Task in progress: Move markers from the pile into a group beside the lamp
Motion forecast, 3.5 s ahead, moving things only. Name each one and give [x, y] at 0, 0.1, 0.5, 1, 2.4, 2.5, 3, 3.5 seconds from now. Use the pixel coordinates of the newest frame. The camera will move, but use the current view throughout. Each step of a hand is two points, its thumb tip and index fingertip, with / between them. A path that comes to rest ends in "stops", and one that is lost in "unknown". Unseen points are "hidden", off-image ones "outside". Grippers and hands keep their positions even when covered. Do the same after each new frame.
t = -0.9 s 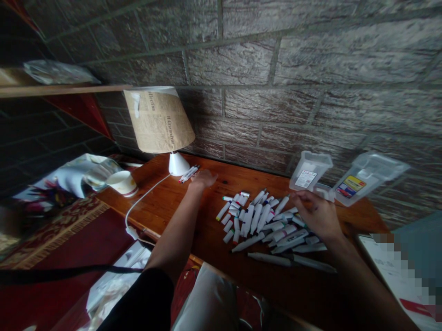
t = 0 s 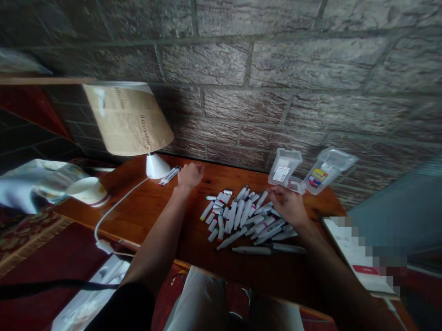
white marker pen: [231, 216] [231, 216] [231, 216] [231, 216] [232, 219] [232, 220] [235, 203] [225, 182]
left hand: [202, 167]/[200, 170] [203, 166]/[201, 171] [211, 168]/[206, 177] [216, 196]/[214, 194] [237, 203]/[227, 206] [237, 206]/[227, 208] [238, 190]/[232, 194] [229, 167]/[227, 175]

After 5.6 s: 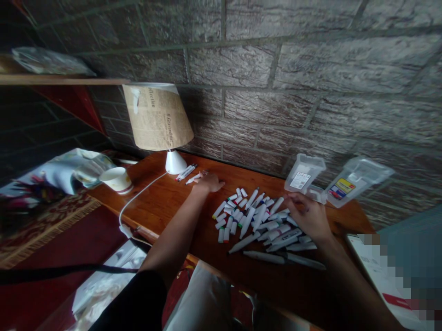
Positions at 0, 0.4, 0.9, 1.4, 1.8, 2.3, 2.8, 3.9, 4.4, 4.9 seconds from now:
left hand: [227, 181]/[217, 178] [219, 177]/[210, 174] [219, 178]/[209, 175] [219, 178]/[209, 177] [219, 178]/[208, 177] [219, 177]/[208, 175] stops
right hand: [287, 196]/[285, 198] [288, 196]/[285, 198] [288, 196]/[285, 198] [288, 196]/[285, 197] [288, 196]/[285, 198] [288, 196]/[284, 198] [288, 196]/[285, 198] [288, 196]/[285, 197] [316, 205]/[311, 204] [356, 242]/[348, 230]

